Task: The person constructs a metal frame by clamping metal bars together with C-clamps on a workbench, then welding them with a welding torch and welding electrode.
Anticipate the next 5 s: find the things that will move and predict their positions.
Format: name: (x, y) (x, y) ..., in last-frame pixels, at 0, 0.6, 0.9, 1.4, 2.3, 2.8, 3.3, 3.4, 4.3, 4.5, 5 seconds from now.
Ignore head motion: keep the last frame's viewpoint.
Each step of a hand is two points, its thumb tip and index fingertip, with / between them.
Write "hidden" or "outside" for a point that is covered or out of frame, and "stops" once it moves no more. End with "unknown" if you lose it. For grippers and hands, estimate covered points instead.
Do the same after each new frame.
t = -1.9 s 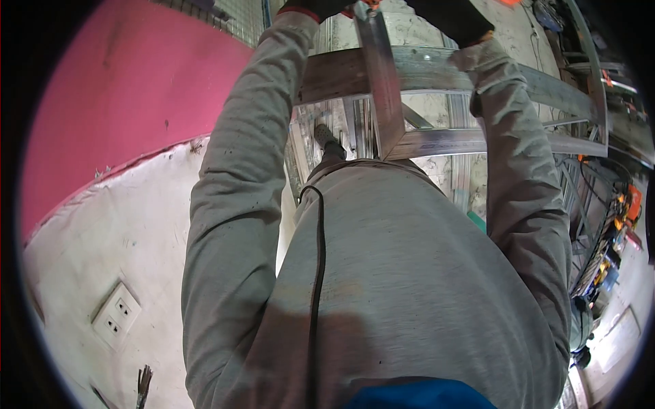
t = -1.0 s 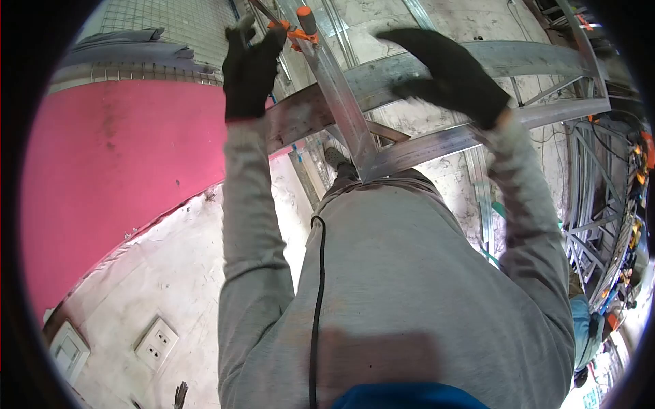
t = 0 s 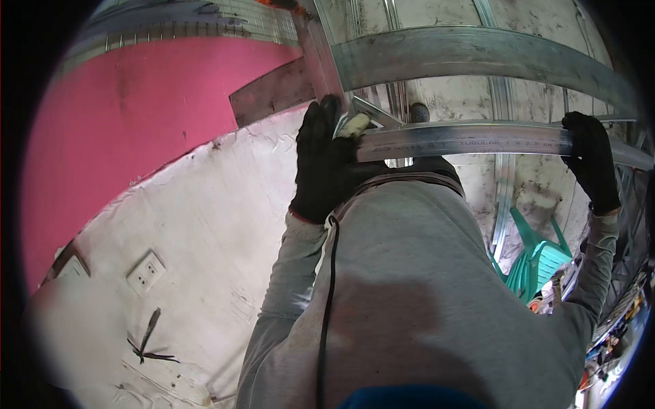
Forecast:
rectangular steel tube frame: (481, 139) (539, 149) (566, 158) (587, 154) hidden (638, 153) (638, 154) (640, 155) hidden hidden hidden
left hand: (381, 165)/(358, 119) (384, 155)/(374, 124) (384, 153)/(369, 122) (470, 164)/(470, 128) (629, 162)/(634, 142) (632, 164)/(633, 140) (631, 164)/(634, 140) (631, 166)/(633, 141) (623, 159)/(626, 140) stops
right hand: (572, 152)/(567, 119) (577, 156)/(585, 124) (577, 153)/(589, 127) (595, 163)/(624, 145) (646, 169)/(636, 147) (623, 155)/(626, 146) (627, 156)/(624, 147) (630, 158)/(627, 148) (642, 161)/(639, 151) unknown

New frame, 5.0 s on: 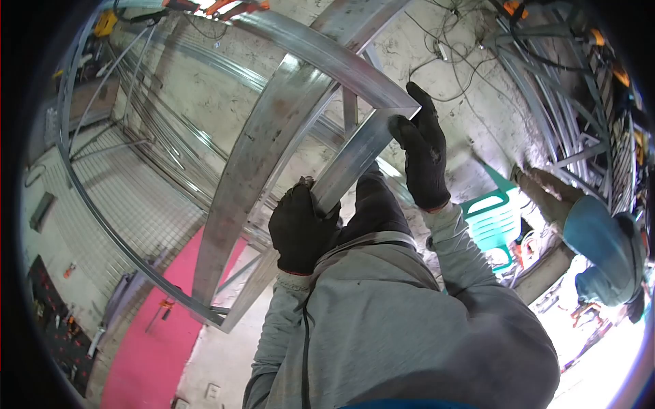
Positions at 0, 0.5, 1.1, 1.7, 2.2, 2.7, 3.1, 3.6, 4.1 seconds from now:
rectangular steel tube frame: (330, 189) (326, 189) (327, 190) (261, 279) (235, 315) (240, 312) (236, 314) (232, 318) (251, 293)
left hand: (337, 201)/(310, 182) (339, 206)/(310, 181) (341, 209)/(313, 181) (225, 308)/(208, 307) (228, 339)/(229, 326) (234, 326)/(231, 319) (228, 331)/(229, 324) (217, 317)/(206, 321) (230, 339)/(227, 331)
right hand: (398, 125)/(404, 90) (386, 123)/(403, 91) (391, 124)/(411, 94) (402, 102)/(415, 91) (253, 310)/(232, 297) (260, 300)/(238, 291) (259, 300)/(239, 291) (251, 302)/(236, 297) (257, 298)/(238, 295)

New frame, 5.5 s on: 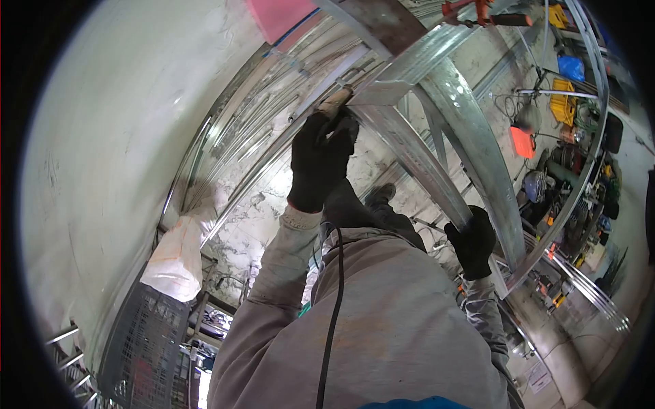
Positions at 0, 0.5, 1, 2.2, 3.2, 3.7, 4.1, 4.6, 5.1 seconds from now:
rectangular steel tube frame: (435, 184) (431, 182) (430, 185) (412, 194) (412, 193) (414, 192) (416, 194) (409, 177) (410, 179)
left hand: (351, 128)/(348, 97) (355, 130)/(344, 96) (355, 130)/(344, 95) (338, 124)/(328, 108) (354, 125)/(332, 105) (350, 127)/(333, 100) (343, 118)/(330, 99) (336, 121)/(335, 98) (327, 121)/(326, 98)
right hand: (448, 226)/(468, 209) (447, 228)/(465, 209) (448, 228)/(466, 209) (441, 222)/(470, 196) (452, 221)/(467, 197) (451, 220)/(466, 198) (446, 221)/(466, 198) (424, 192)/(446, 164) (424, 193)/(444, 165)

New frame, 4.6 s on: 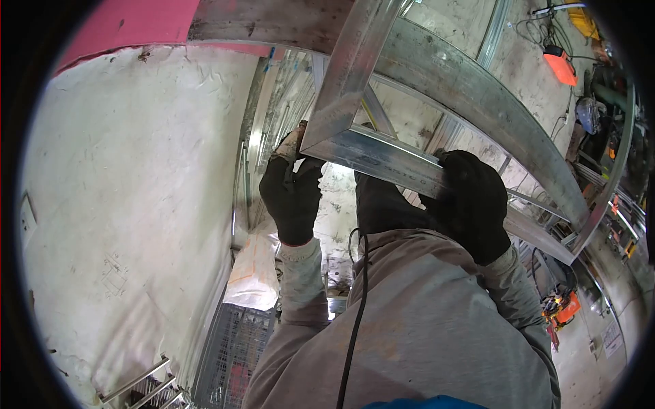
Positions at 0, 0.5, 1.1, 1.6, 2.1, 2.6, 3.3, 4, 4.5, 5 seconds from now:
rectangular steel tube frame: (420, 174) (422, 175) (422, 175) (438, 153) (448, 145) (443, 152) (540, 255) (557, 251) stops
left hand: (306, 159)/(299, 133) (302, 158)/(295, 134) (307, 158)/(298, 133) (341, 145)/(348, 136) (346, 146)/(352, 123) (345, 145)/(314, 112) (320, 154)/(260, 142) (545, 255)/(561, 242) (544, 254)/(559, 244) (544, 256)/(558, 247)
right hand: (429, 197)/(445, 160) (431, 197)/(444, 160) (427, 196)/(445, 161) (425, 193)/(441, 161) (430, 187)/(449, 163) (428, 189)/(446, 163) (561, 274)/(572, 276) (560, 268)/(563, 251) stops

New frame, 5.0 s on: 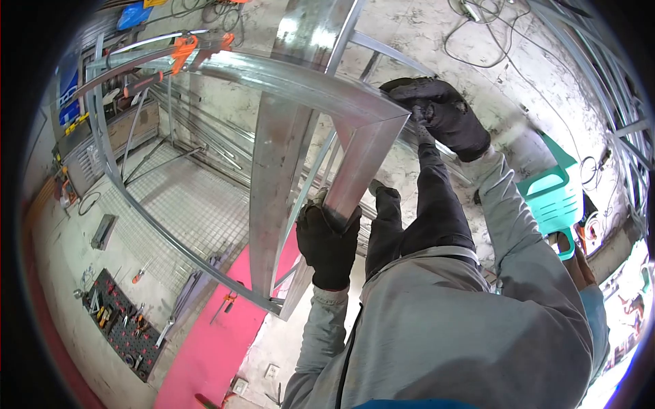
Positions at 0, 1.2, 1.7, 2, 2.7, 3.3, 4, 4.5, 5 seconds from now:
rectangular steel tube frame: (341, 202) (338, 194) (341, 196) (342, 195) (325, 241) (287, 308) (296, 283) (296, 288) (308, 285)
left hand: (362, 209)/(324, 208) (360, 209)/(321, 208) (357, 210)/(322, 210) (359, 210)/(321, 208) (365, 208)/(324, 195) (288, 316)/(278, 323) (296, 309)/(294, 307) stops
right hand: (421, 113)/(390, 95) (438, 99)/(409, 74) (407, 131)/(388, 96) (406, 128)/(391, 94) (418, 133)/(431, 65) (296, 303)/(267, 300) (301, 301)/(284, 297) stops

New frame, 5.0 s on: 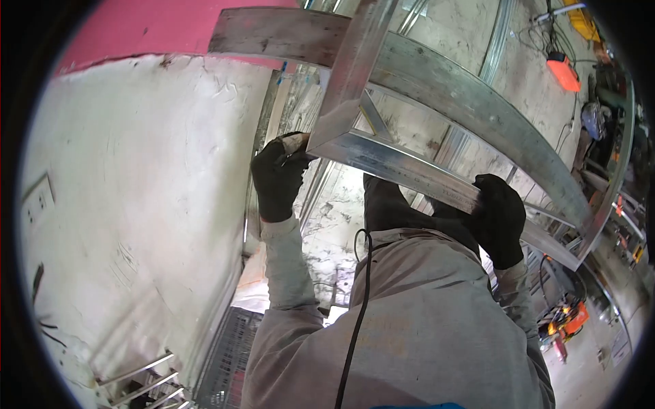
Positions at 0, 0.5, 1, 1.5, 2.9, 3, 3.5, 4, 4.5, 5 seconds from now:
rectangular steel tube frame: (435, 182) (430, 188) (427, 187) (457, 193) (557, 247) stops
left hand: (302, 152)/(307, 135) (291, 155)/(295, 138) (325, 135)/(314, 110) (307, 124)/(308, 110) (508, 214)/(532, 195) (536, 247)/(557, 236) (548, 306)/(553, 305) (592, 260)/(595, 254) (596, 233)/(607, 222) (603, 228)/(606, 221)
right hand: (464, 207)/(481, 179) (455, 211)/(482, 175) (457, 210)/(479, 181) (518, 209)/(523, 192) (557, 290)/(567, 283) (540, 289)/(545, 283) (482, 308)/(476, 305) (500, 294)/(500, 289) (542, 275)/(541, 272) (626, 168)/(629, 161)

